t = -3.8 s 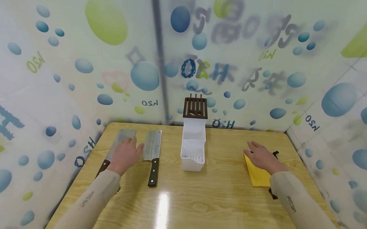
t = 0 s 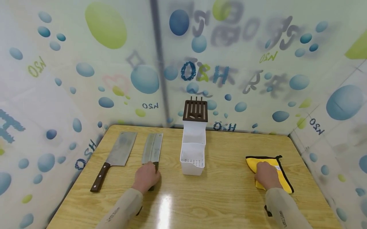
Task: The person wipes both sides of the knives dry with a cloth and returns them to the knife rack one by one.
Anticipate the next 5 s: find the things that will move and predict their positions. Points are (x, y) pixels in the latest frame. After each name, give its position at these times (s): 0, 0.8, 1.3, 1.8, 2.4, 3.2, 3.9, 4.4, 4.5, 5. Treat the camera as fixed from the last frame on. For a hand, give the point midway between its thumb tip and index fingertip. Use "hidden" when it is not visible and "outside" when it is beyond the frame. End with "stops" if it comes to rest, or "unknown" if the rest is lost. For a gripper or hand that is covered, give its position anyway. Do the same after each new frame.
steel cleaver with black handle: (152, 156) (151, 152) (154, 148) (156, 144) (154, 140) (157, 134) (168, 131) (174, 128) (175, 128) (181, 126)
yellow cloth with black trim: (268, 172) (269, 172) (269, 172) (269, 172) (256, 163) (236, 145) (228, 131) (221, 124) (219, 123) (214, 119)
left hand: (151, 173) (149, 167) (147, 163) (148, 159) (148, 156) (151, 150) (164, 146) (168, 145) (169, 145) (174, 143)
right hand: (256, 174) (256, 174) (256, 174) (257, 173) (254, 160) (240, 142) (231, 129) (225, 122) (224, 121) (217, 118)

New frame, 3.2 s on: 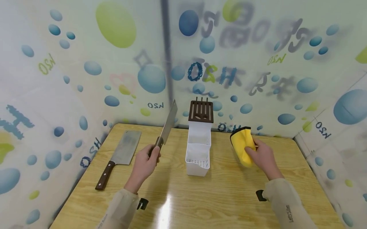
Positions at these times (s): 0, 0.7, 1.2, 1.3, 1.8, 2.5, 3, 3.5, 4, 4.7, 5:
steel cleaver with black handle: (163, 134) (175, 131) (180, 128) (182, 128) (188, 126) (193, 126) (196, 128) (194, 129) stops
yellow cloth with black trim: (243, 146) (235, 132) (229, 126) (227, 125) (222, 121) (211, 117) (206, 118) (203, 119) (201, 120) (203, 119) (203, 117)
left hand: (157, 150) (170, 146) (175, 145) (176, 145) (181, 143) (188, 141) (191, 142) (191, 142) (189, 141) (188, 142) (188, 143)
right hand: (245, 143) (238, 130) (231, 123) (230, 122) (223, 119) (211, 121) (202, 123) (197, 125) (194, 129) (195, 127) (195, 124)

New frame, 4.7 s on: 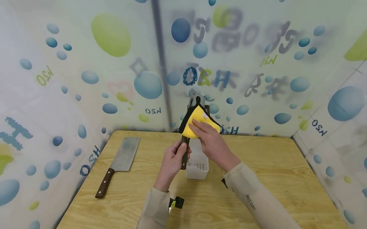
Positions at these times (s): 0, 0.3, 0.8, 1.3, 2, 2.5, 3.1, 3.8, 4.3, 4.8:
yellow cloth with black trim: (198, 122) (198, 120) (199, 115) (201, 109) (200, 103) (202, 102) (203, 108) (201, 114) (200, 118) (198, 122)
right hand: (191, 130) (191, 127) (192, 122) (194, 115) (195, 107) (198, 107) (198, 113) (196, 120) (194, 123) (191, 127)

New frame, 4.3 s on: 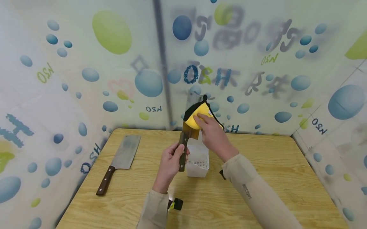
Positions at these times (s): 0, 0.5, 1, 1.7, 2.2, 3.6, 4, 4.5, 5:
yellow cloth with black trim: (201, 116) (199, 120) (196, 124) (195, 131) (199, 127) (204, 110) (205, 104) (206, 104) (204, 110)
left hand: (183, 146) (181, 145) (178, 144) (176, 143) (178, 144) (181, 149) stops
right hand: (194, 122) (192, 126) (189, 132) (186, 140) (190, 135) (196, 115) (197, 109) (200, 108) (195, 116)

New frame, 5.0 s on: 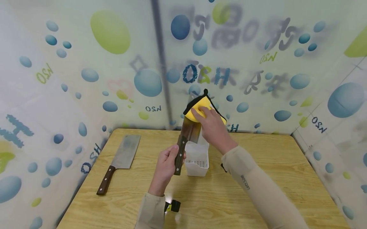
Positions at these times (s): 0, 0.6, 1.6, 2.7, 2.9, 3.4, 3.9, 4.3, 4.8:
steel cleaver with black handle: (188, 132) (187, 130) (184, 126) (185, 126) (187, 128) (191, 130) (193, 132) (195, 133) (196, 134)
yellow cloth with black trim: (202, 109) (201, 117) (195, 126) (195, 125) (197, 123) (200, 119) (203, 115) (206, 111) (209, 107)
left hand: (178, 150) (177, 146) (176, 143) (177, 143) (180, 145) (183, 147) (186, 149) (187, 151) (188, 151)
right hand: (194, 115) (193, 122) (188, 132) (189, 132) (191, 130) (195, 126) (198, 122) (201, 115) (206, 107)

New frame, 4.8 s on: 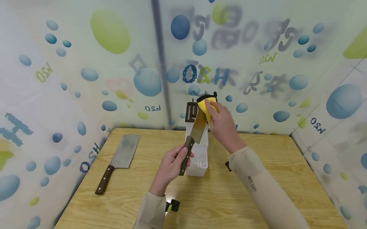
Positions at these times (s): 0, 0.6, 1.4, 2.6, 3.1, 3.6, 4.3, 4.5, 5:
steel cleaver with black handle: (195, 134) (195, 134) (194, 133) (190, 129) (189, 128) (188, 127) (190, 128) stops
yellow cloth with black trim: (208, 107) (211, 103) (210, 108) (200, 120) (196, 126) (196, 130) (197, 126) (199, 122) (205, 119)
left hand: (187, 151) (187, 151) (186, 148) (184, 144) (183, 143) (182, 147) (184, 143) (184, 143) (186, 145)
right hand: (206, 107) (210, 102) (211, 108) (196, 127) (191, 134) (190, 138) (192, 133) (195, 130) (203, 122)

